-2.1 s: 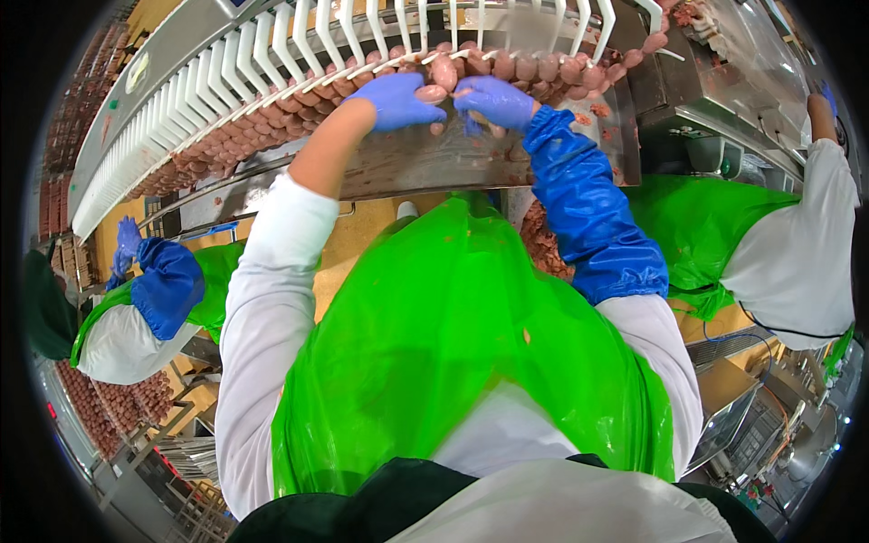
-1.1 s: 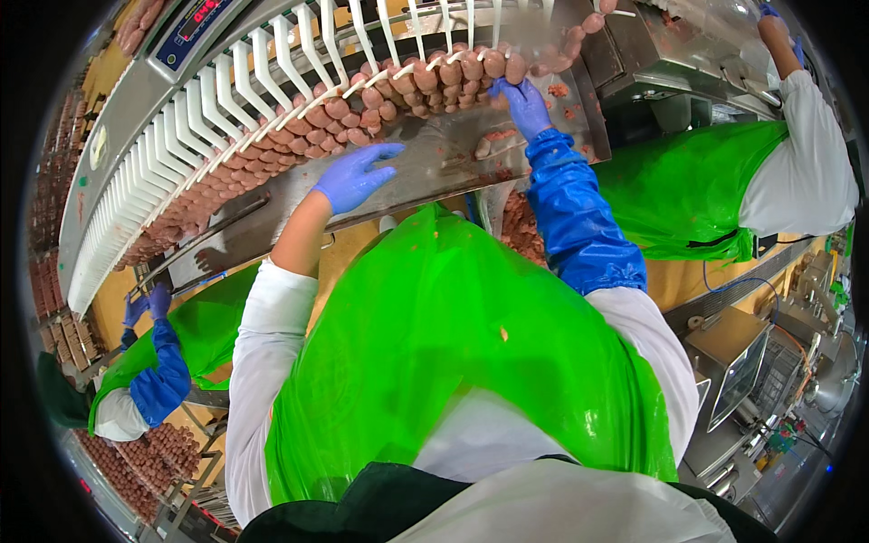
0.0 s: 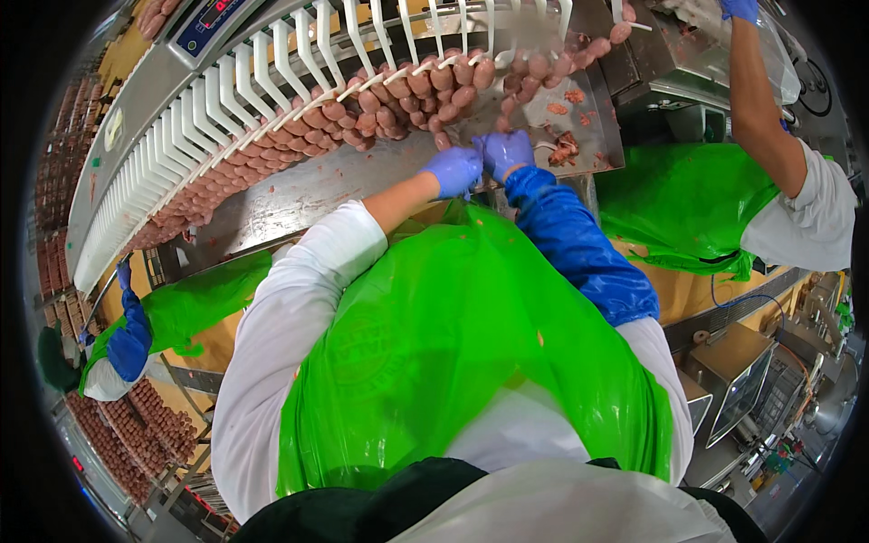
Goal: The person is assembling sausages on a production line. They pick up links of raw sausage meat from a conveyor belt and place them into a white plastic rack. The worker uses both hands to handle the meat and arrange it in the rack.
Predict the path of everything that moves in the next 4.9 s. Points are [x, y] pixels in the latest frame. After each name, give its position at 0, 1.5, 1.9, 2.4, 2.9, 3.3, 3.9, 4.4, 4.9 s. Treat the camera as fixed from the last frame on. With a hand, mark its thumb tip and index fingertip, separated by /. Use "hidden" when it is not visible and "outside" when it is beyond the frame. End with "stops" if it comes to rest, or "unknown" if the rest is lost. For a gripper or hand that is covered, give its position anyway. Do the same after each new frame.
short string of sausage links: hidden hidden hidden hidden hidden [516, 104] [417, 150] [434, 141] [423, 148]
long chain of sausage links: [454, 109] [449, 108] [458, 91] [433, 103] [408, 80] hidden hidden hidden hidden
left hand: [477, 174]/[471, 177] [404, 146]/[413, 160] [473, 125]/[465, 115] [427, 131]/[407, 122] [505, 136]/[512, 119] [512, 143]/[504, 144] [372, 194]/[383, 189] [377, 187]/[384, 180] [392, 65]/[412, 77]
right hand: [483, 144]/[489, 144] [480, 88]/[473, 89] [482, 114]/[481, 125] [495, 122]/[496, 111] [527, 130]/[529, 132] [520, 128]/[521, 125] [526, 125]/[529, 119] [423, 166]/[415, 177] [453, 202]/[450, 215]

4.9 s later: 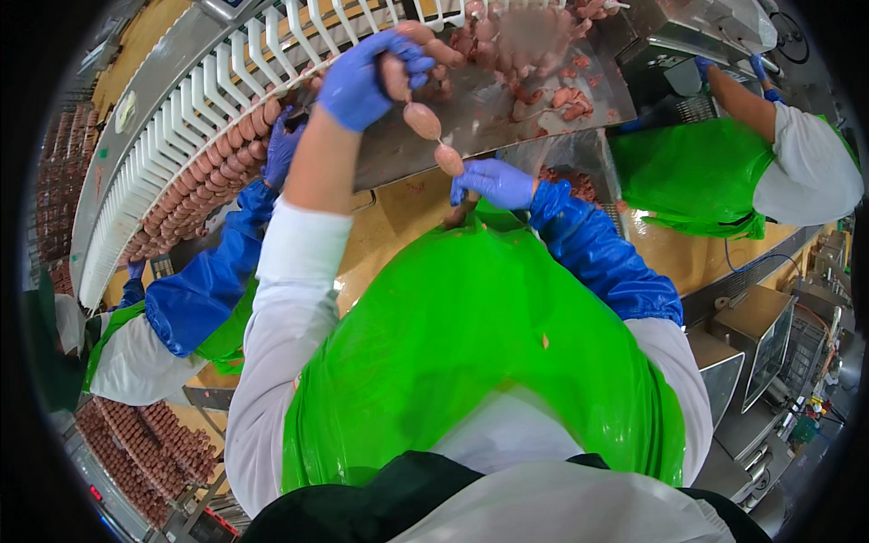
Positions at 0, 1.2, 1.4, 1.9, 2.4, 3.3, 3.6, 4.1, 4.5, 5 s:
short string of sausage links: [422, 121] [386, 180] [406, 159] [365, 123] [467, 120] [428, 55] [462, 77] [458, 83] [447, 110] [350, 137]
left hand: [383, 36]/[405, 44] [344, 215]/[342, 209] [423, 112]/[432, 123] [230, 98]/[241, 129] [395, 101]/[406, 96] [429, 34]/[449, 57] [441, 98]/[452, 99] [438, 106]/[448, 82] [431, 104]/[431, 109] [422, 130]/[431, 131]
right hand: [460, 181]/[458, 198] [394, 190]/[397, 200] [416, 202]/[417, 207] [561, 115]/[560, 111] [517, 118]/[506, 103] [477, 49]/[465, 12] [473, 62]/[441, 36] [479, 85]/[456, 74] [471, 94]/[454, 84] [425, 126]/[432, 124]

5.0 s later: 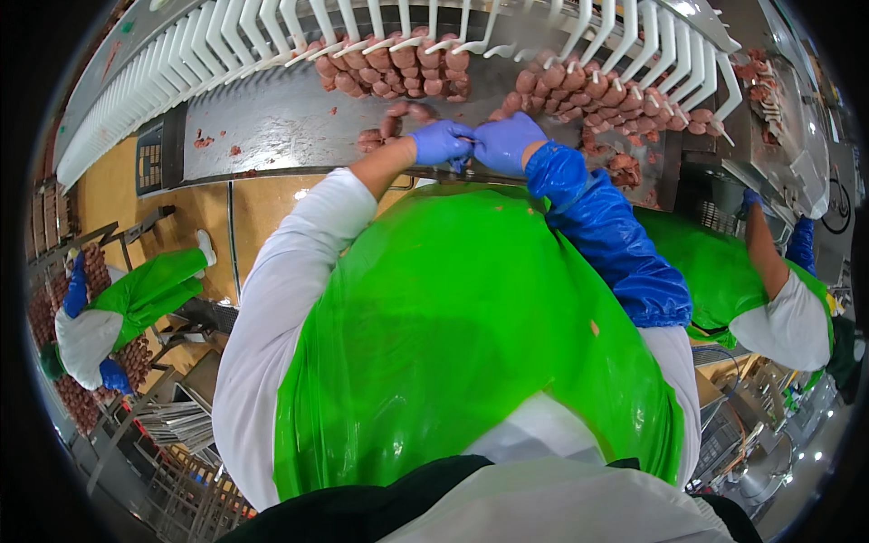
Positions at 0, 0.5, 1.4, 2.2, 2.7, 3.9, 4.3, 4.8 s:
short string of sausage links: [394, 126] [410, 131] [509, 155] [509, 150] [647, 47] hidden hidden hidden
short string of sausage links: hidden hidden hidden hidden hidden [194, 147] [357, 77] [487, 91]
left hand: [471, 150]/[477, 151] [492, 141]/[483, 153] [497, 148]/[494, 137] outside unknown
right hand: [475, 148]/[482, 145] [534, 141]/[531, 128] [526, 158]/[524, 153] [527, 162]/[524, 140] [681, 90]/[686, 45] unknown

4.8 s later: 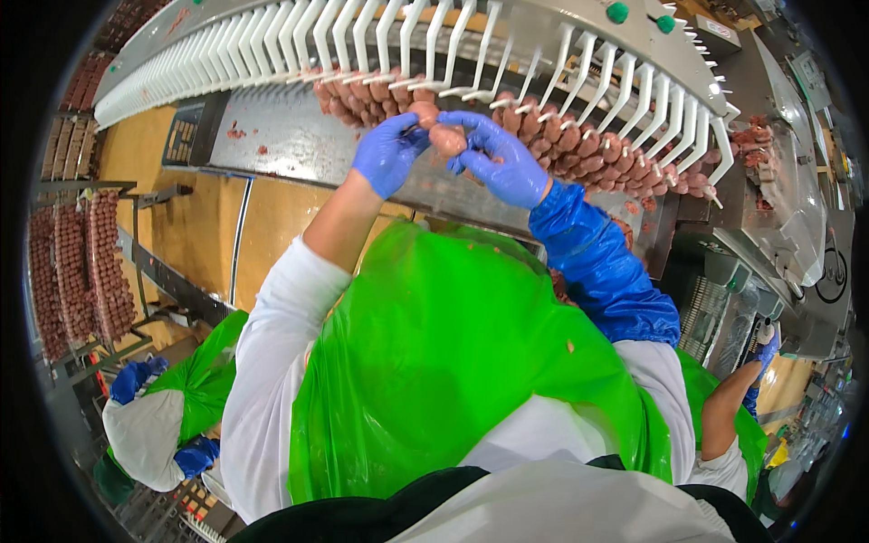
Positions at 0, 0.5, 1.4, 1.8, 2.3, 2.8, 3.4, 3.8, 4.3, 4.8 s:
long chain of sausage links: [523, 125] [516, 156] [509, 181] [509, 170] [449, 134] [429, 136] [431, 129] [435, 137] [431, 133] [439, 120]
left hand: [412, 119]/[423, 113] [415, 114]/[416, 103] [446, 197]/[458, 178] [494, 180]/[492, 184] [460, 175]/[452, 170] [415, 155]/[430, 163] [405, 158]/[406, 158] [428, 180]/[414, 168] [405, 179]/[410, 155] [422, 187]/[434, 174]
right hand: [456, 148]/[443, 106] [411, 75]/[401, 52] [532, 205]/[537, 205] [529, 182]/[534, 178] [469, 173]/[470, 161] [528, 179]/[535, 177] [427, 152]/[423, 145] [426, 180]/[419, 178] [444, 155]/[446, 149] [587, 157]/[599, 150]

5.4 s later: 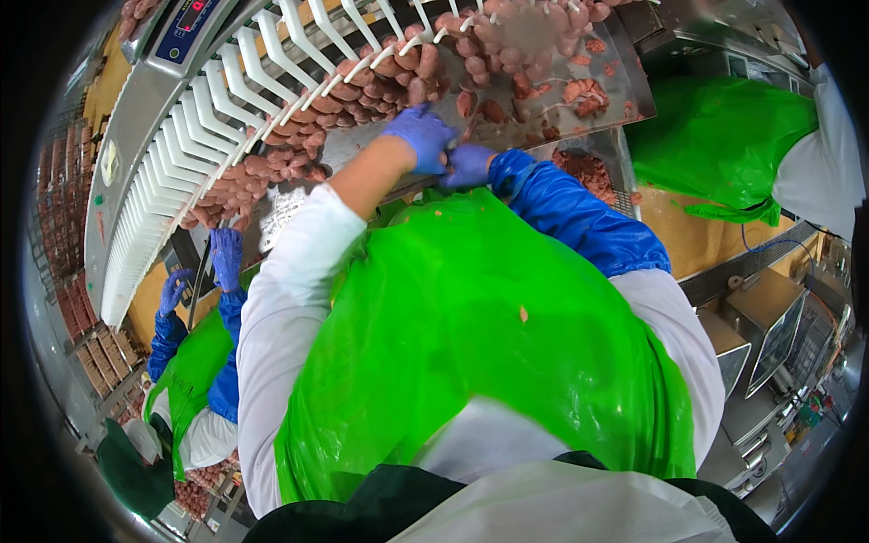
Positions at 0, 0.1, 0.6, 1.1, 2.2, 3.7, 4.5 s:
long chain of sausage links: [424, 84] [440, 139] [494, 120] [472, 107] [433, 102] [382, 105] [379, 102]
left hand: [446, 157]/[451, 139] [431, 155]/[431, 139] [492, 146]/[483, 140] [455, 115]/[446, 123] [456, 135]/[446, 156] [393, 141]/[399, 150] [400, 138]/[397, 129]
right hand: [445, 180]/[440, 168] [471, 162]/[471, 150] [534, 107]/[526, 106] [519, 97]/[509, 100] [551, 90]/[554, 84] [445, 91]/[437, 84] [404, 89]/[379, 103]

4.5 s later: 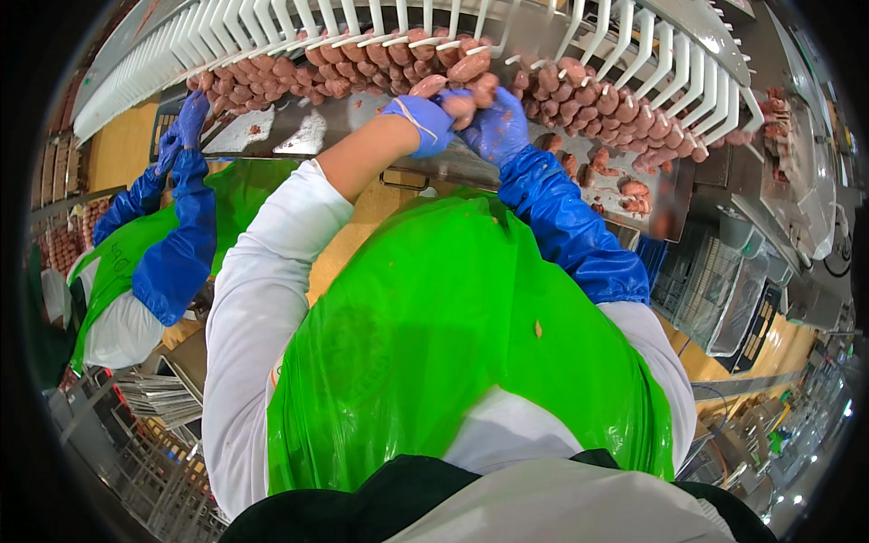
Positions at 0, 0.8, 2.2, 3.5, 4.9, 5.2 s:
long chain of sausage links: [455, 90] [483, 77] hidden hidden hidden hidden
long chain of sausage links: hidden hidden [444, 126] [425, 93] [448, 78] [444, 84]
left hand: [453, 132]/[452, 121] [473, 114]/[467, 85] [394, 63]/[402, 67] [416, 96]/[418, 108] [453, 121]/[443, 118] [454, 147]/[434, 149]
right hand: [484, 93]/[453, 91] [480, 102]/[481, 90] [592, 200]/[595, 197] [464, 82]/[461, 66] [449, 107]/[447, 96] [454, 117]/[441, 116]

